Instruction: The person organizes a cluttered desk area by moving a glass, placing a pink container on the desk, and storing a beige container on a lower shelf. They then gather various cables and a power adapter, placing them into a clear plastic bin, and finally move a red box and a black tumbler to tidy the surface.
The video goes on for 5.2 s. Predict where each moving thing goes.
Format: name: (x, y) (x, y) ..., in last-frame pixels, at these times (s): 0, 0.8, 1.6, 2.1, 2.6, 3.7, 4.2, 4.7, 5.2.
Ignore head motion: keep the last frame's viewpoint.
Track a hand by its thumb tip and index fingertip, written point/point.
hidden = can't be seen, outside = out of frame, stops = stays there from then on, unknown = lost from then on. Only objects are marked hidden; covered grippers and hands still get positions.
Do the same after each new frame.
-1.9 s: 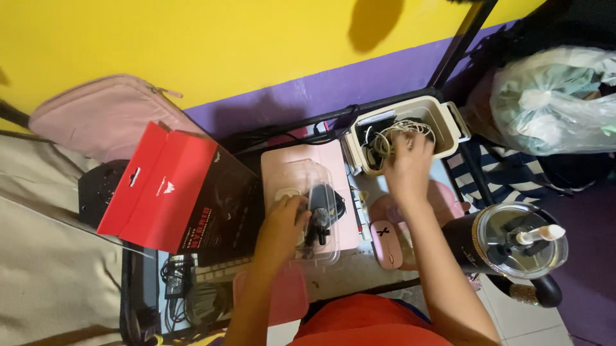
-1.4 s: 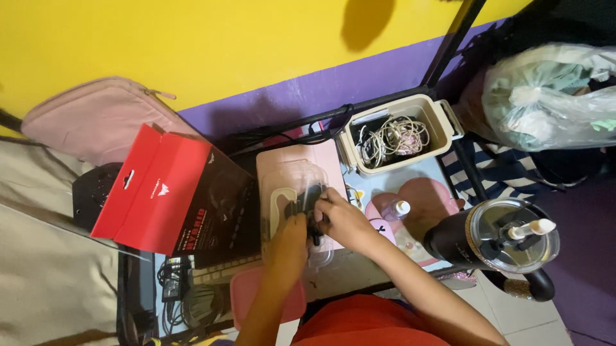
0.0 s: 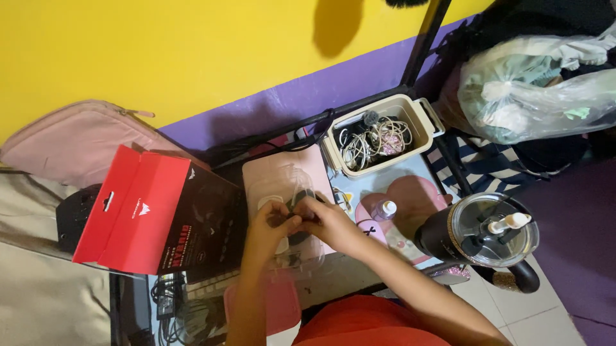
yellow star with white border: (343, 200) (343, 200) hidden hidden hidden (94, 104) outside hidden hidden
left hand: (297, 219)/(287, 215) (292, 226)/(285, 225) (288, 228)/(284, 228) (281, 236)/(278, 238) (278, 240)/(273, 240) (194, 314)/(191, 307) outside outside (186, 306)/(138, 297)
right hand: (302, 226)/(301, 210) (365, 132)/(364, 127) (348, 204)/(348, 205) (349, 196)/(350, 194) (380, 113)/(372, 108) (155, 84)/(157, 83) (39, 96)/(24, 92) unknown

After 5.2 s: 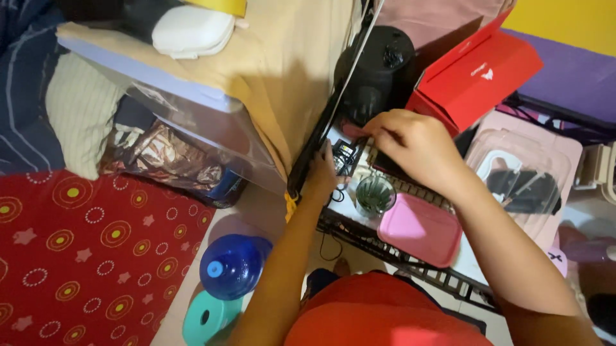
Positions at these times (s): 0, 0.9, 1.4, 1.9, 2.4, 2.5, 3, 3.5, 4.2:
red and black headset box: (472, 77) (472, 77) (491, 102) stops
black power adapter with cable: (343, 160) (324, 159) (325, 146) (331, 137) (328, 142) (330, 146) (332, 154) (326, 156) (327, 165)
left hand: (349, 179)/(326, 141) (335, 178)/(318, 160) (335, 166)/(319, 144) (343, 155)/(327, 128) (337, 158)/(322, 135) (339, 161)/(323, 137) (342, 169)/(326, 148) (337, 169)/(318, 150) (337, 175)/(316, 158)
right hand: (377, 135)/(370, 127) (405, 157)/(402, 146) (420, 142)/(427, 126) (375, 135)/(392, 119) (381, 126)/(402, 92) (384, 125)/(402, 94) (405, 101)/(405, 99) (406, 100)/(405, 101) (406, 90)/(410, 94)

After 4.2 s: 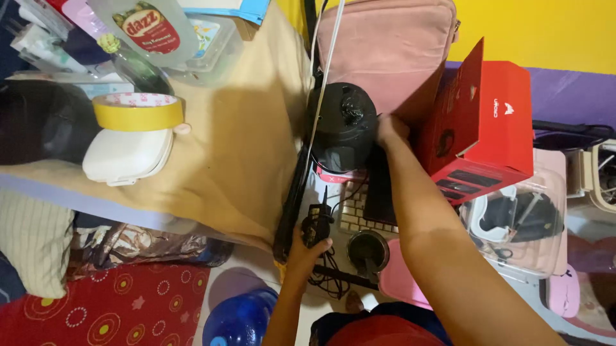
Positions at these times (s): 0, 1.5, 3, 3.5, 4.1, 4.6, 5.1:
black power adapter with cable: (317, 225) (292, 264) (468, 266) outside outside outside outside
left hand: (329, 239)/(303, 220) (307, 288)/(284, 246) outside/(535, 303) outside outside outside outside
right hand: (374, 124)/(378, 126) (376, 153)/(380, 143) outside outside outside outside outside

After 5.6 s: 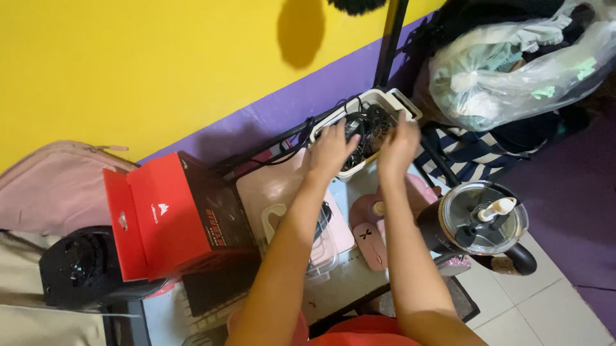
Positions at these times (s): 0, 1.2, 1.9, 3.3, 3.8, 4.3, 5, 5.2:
clear lid with white handle: (300, 233) (300, 233) (300, 233) (370, 131) (366, 145) (364, 120) (364, 128) (360, 127)
black power adapter with cable: (356, 133) (370, 116) (357, 137) hidden hidden hidden hidden hidden
left hand: (357, 138)/(341, 118) (361, 137)/(368, 104) (306, 181)/(305, 155) (320, 120)/(314, 109) (319, 149)/(326, 133) (362, 144)/(350, 115) (338, 143)/(323, 125) (338, 145)/(313, 122)
right hand: (392, 131)/(402, 111) (372, 125)/(381, 109) (359, 159)/(362, 148) (362, 174)/(366, 173) (361, 186)/(385, 164) (377, 108)/(400, 91) (403, 101)/(417, 101) (401, 100)/(408, 97)

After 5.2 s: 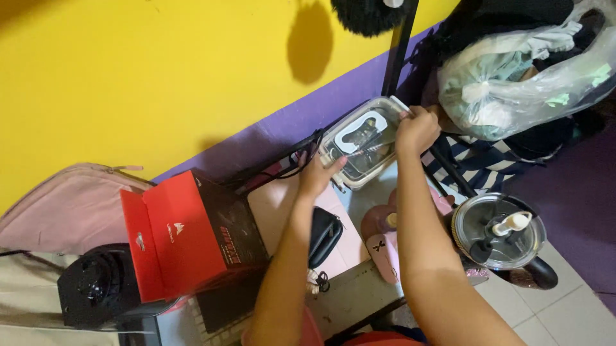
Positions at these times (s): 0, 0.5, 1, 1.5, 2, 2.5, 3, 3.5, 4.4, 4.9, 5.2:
red and black headset box: (193, 238) (193, 238) (193, 238) (193, 238) (193, 238) (193, 238) (193, 238) (199, 220) (381, 64) (377, 97) (377, 97)
clear lid with white handle: (366, 140) (371, 139) (373, 137) (380, 134) (375, 137) (372, 140) (377, 142) (385, 139) stops
beige storage bin: (367, 145) (371, 144) (373, 142) (380, 140) (375, 142) (373, 146) (379, 149) (389, 147) stops
black loop strap with beads: (316, 281) (316, 281) (316, 281) (316, 281) (316, 281) (316, 281) (316, 281) (316, 281) (316, 281) (316, 281) (272, 298)
left hand: (345, 159)/(319, 137) (345, 160)/(326, 137) (339, 152)/(321, 129) (338, 153)/(321, 130) (330, 152)/(317, 143) (345, 173)/(328, 153) (248, 265)/(145, 315) (244, 276)/(120, 305) (364, 97)/(316, 44) (270, 188)/(249, 169) (286, 249)/(273, 231)
right hand: (405, 113)/(412, 109) (413, 114)/(418, 114) (416, 114)/(421, 115) (360, 156)/(354, 138) (332, 181)/(341, 158) (355, 169)/(377, 143) (340, 177)/(352, 145) (236, 177)/(232, 148) (403, 65)/(433, 50) (360, 172)/(371, 141) (326, 244)/(324, 202)

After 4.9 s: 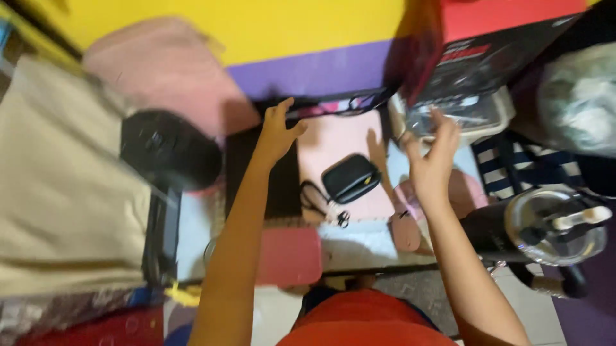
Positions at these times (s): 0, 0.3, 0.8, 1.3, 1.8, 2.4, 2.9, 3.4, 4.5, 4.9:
black zippered case: (350, 179) (338, 180) (322, 174) (329, 174) (338, 169) (343, 151) stops
black loop strap with beads: (322, 205) (317, 204) (324, 261) (330, 268) (364, 203) (350, 192) stops
small purple spray bottle: (417, 201) (417, 201) (417, 201) (417, 201) (417, 201) (429, 205) (461, 166) (462, 160) (479, 154) (479, 154)
pink computer mouse: (405, 229) (405, 229) (405, 229) (405, 229) (405, 229) (405, 229) (405, 229) (405, 229) (434, 217) (453, 204)
black tumbler with straw: (534, 229) (534, 229) (534, 229) (534, 229) (534, 229) (534, 229) (534, 229) (534, 229) outside outside
left hand: (307, 125)/(292, 98) (302, 189)/(295, 169) (312, 262)/(312, 250) (313, 263)/(312, 246) (332, 205)/(334, 177) (313, 176)/(315, 163) (319, 221)/(322, 208) (312, 233)/(317, 217) (438, 230)/(449, 211) (459, 238)/(469, 224)
right hand: (406, 141)/(433, 112) (342, 198)/(356, 158) (327, 202)/(305, 164) (336, 274)/(328, 252) (375, 210)/(377, 202) (414, 201)/(430, 179) (440, 163)/(468, 158) (444, 167)/(485, 164) outside outside

